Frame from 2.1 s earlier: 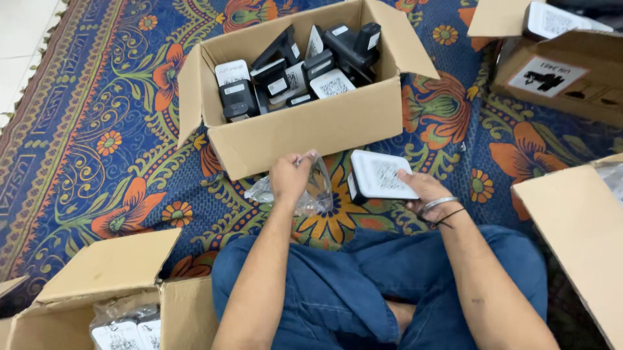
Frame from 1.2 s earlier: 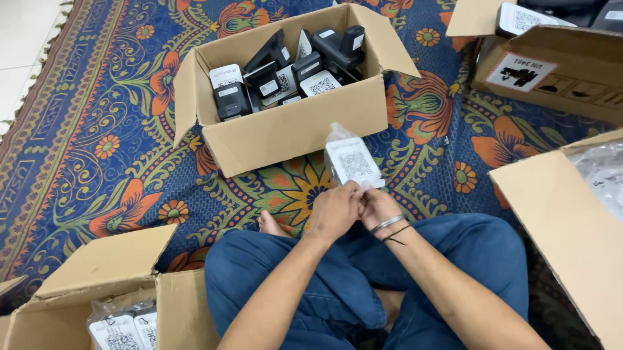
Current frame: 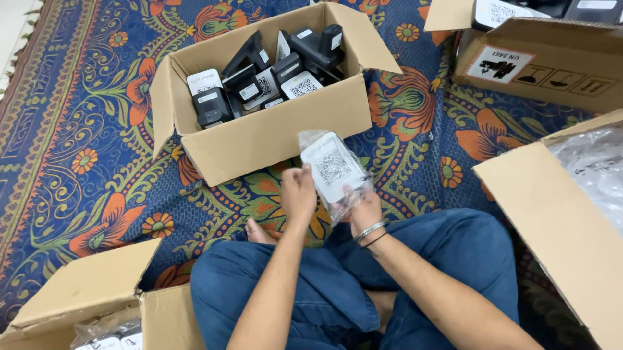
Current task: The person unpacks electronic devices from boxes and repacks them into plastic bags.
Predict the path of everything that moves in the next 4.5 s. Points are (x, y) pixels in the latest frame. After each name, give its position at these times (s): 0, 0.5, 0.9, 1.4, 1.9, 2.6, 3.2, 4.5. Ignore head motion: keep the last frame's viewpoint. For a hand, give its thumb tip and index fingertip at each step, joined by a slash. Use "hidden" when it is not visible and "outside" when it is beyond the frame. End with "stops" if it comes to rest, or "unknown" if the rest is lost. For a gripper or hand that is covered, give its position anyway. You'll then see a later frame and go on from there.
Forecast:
black and white QR code device: (332, 168) (330, 162) (320, 162) (343, 163) (331, 169) (319, 184) (315, 182) outside
clear plastic bag: (333, 173) (323, 162) (320, 158) (343, 164) (329, 173) (329, 187) (314, 187) outside
left hand: (307, 166)/(302, 174) (292, 168)/(296, 164) (354, 179)/(354, 174) (343, 201)/(340, 198) (315, 179)/(330, 181) (315, 180)/(317, 182) (297, 191)/(296, 192) outside
right hand: (347, 183)/(342, 178) (346, 183)/(342, 177) (350, 181)/(343, 180) (354, 180)/(350, 173) (344, 184)/(341, 180) (366, 180)/(366, 178) (325, 203)/(320, 179) outside/(29, 320)

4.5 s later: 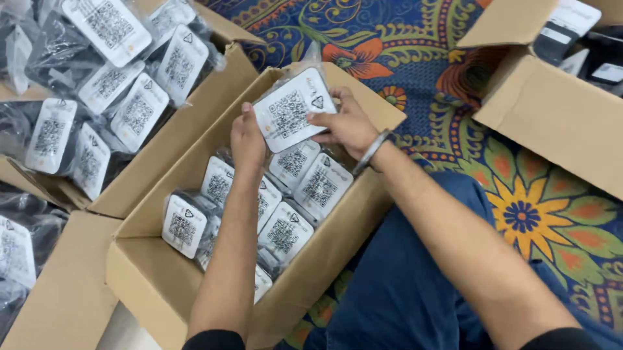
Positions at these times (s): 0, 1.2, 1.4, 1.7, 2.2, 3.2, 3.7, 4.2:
black and white QR code device: (294, 110) (263, 134) (272, 134) (303, 156) hidden hidden hidden hidden
clear plastic bag: (295, 105) (263, 129) (273, 129) (305, 152) hidden hidden hidden hidden
clear plastic bag: hidden hidden hidden hidden hidden outside (572, 242) (617, 240)
left hand: (248, 106)/(270, 113) (275, 164)/(252, 128) (279, 162)/(260, 131) (450, 113)/(448, 108) outside outside (591, 236)/(599, 218) (616, 197)/(605, 200)
right hand: (309, 116)/(321, 94) (304, 148)/(290, 130) (313, 156)/(299, 128) (462, 130)/(463, 101) outside outside outside/(618, 241) outside

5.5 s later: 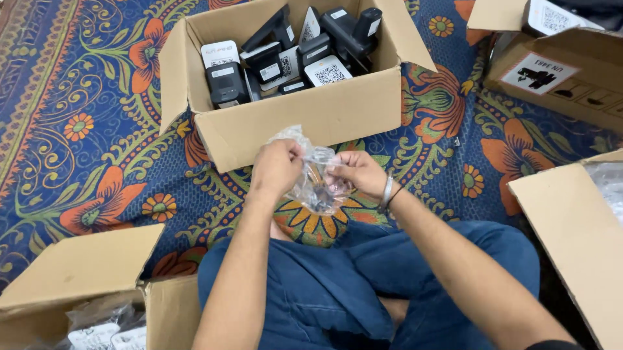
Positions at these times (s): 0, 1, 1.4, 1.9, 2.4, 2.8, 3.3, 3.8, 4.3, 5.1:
black and white QR code device: (367, 26) (339, 25) (383, 150) (347, 210) (348, 174) (374, 198) (363, 207) (348, 206) (269, 198) outside
clear plastic bag: (311, 175) (315, 151) (331, 193) (305, 194) (352, 172) (381, 200) (376, 213) (346, 212) (265, 200) outside
left hand: (298, 158)/(300, 153) (309, 133)/(305, 138) (333, 161)/(332, 162) (327, 172)/(330, 170) (394, 208)/(397, 200) (377, 175)/(378, 172) (361, 247)/(358, 239) (345, 227)/(321, 205) (257, 217)/(263, 201) outside
right hand: (334, 165)/(331, 169) (352, 17)/outside (421, 151)/(398, 149) (361, 225)/(365, 209) (372, 194)/(358, 192) (387, 182)/(415, 156) (414, 207)/(407, 210) (359, 207)/(352, 191) (286, 242)/(281, 230) outside

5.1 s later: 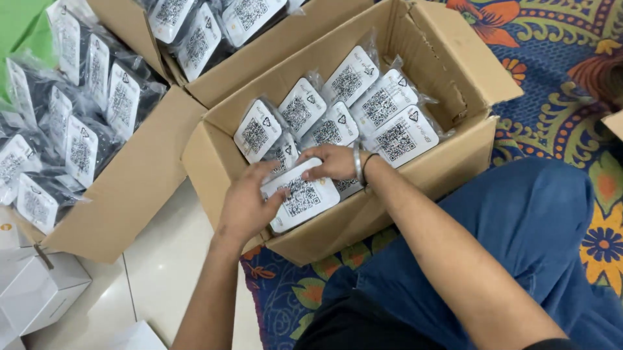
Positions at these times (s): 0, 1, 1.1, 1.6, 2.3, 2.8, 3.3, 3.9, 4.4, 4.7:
left hand: (282, 185)/(268, 158) outside outside outside outside outside outside outside outside outside
right hand: (302, 177)/(296, 170) outside outside outside outside outside outside outside outside outside

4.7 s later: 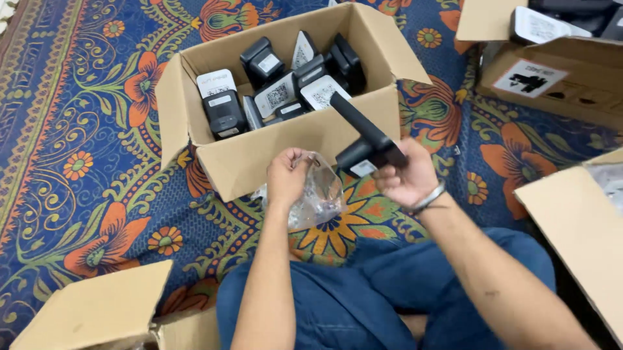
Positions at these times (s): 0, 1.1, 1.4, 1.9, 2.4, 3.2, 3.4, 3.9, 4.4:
black and white QR code device: (368, 138) (346, 222) (356, 206) (363, 193) (378, 184) (334, 190) (363, 206) (371, 218) (333, 210)
clear plastic bag: (310, 192) (287, 200) (323, 194) (356, 188) (370, 190) (344, 207) (359, 213) (365, 224) (330, 204)
left hand: (307, 155)/(306, 158) (314, 172)/(314, 180) (364, 206)/(355, 208) (372, 211)/(370, 209) (351, 192)/(331, 192) (339, 196)/(345, 193) (348, 199)/(353, 205) (353, 223)/(341, 215) (313, 217)/(320, 204)
right hand: (395, 142)/(382, 146) (356, 231)/(348, 229) (370, 215)/(355, 210) (362, 221)/(359, 212) (375, 213)/(372, 200) (454, 176)/(435, 177) (383, 220)/(374, 221) (372, 225)/(376, 193) (338, 238)/(336, 214)

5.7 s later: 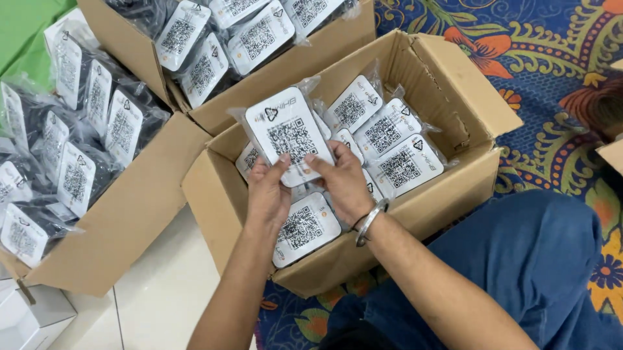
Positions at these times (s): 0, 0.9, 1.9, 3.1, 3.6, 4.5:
black and white QR code device: (289, 136) (276, 192) hidden hidden hidden hidden
clear plastic bag: (286, 132) (276, 192) hidden hidden hidden hidden
left hand: (284, 155)/(279, 144) (262, 186)/(256, 174) outside outside outside outside
right hand: (303, 161)/(308, 149) (276, 183)/(297, 166) outside outside outside outside

